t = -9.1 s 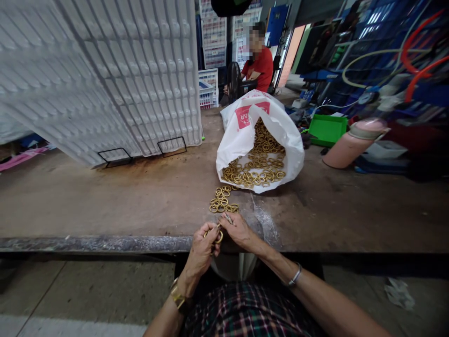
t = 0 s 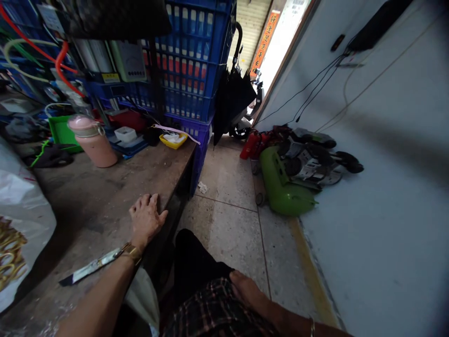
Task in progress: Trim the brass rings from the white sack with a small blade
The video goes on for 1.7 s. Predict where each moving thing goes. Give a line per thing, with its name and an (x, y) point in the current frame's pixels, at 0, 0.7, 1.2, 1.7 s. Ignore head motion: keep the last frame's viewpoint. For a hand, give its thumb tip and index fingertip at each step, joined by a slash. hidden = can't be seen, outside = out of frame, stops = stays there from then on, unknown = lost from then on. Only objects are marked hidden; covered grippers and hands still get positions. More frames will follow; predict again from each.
right hand: (232, 285)/(227, 288) (232, 283)/(225, 279) unknown

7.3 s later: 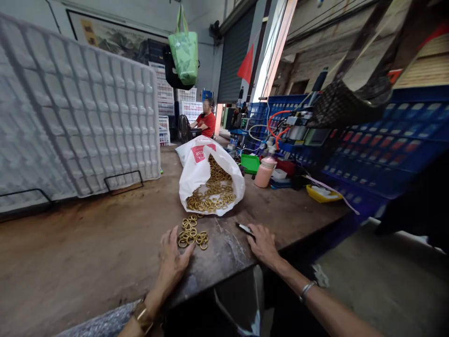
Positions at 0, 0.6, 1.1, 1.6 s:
small utility knife: (245, 229) (224, 228) (213, 216) (217, 211)
left hand: (190, 242)/(179, 228) (196, 217)/(196, 215) (200, 218)/(201, 211) (204, 222)/(205, 215)
right hand: (251, 237)/(247, 228) (234, 232)/(226, 227) (222, 221)/(217, 216) (222, 216)/(217, 211)

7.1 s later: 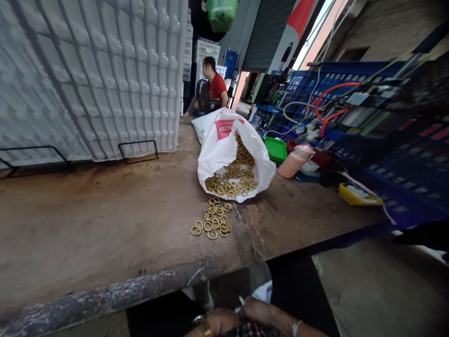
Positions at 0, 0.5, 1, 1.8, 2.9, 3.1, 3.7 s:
small utility knife: (242, 301) (242, 301) (248, 287) (268, 263) (238, 236) stops
single brass ring: (196, 230) (196, 230) (196, 230) (192, 233) (221, 247) stops
right hand: (231, 309)/(233, 314) (231, 303)/(231, 299) (240, 293)/(240, 302) (252, 259)/(249, 264) (227, 240)/(228, 245) (225, 241)/(227, 247) (230, 237)/(226, 238)

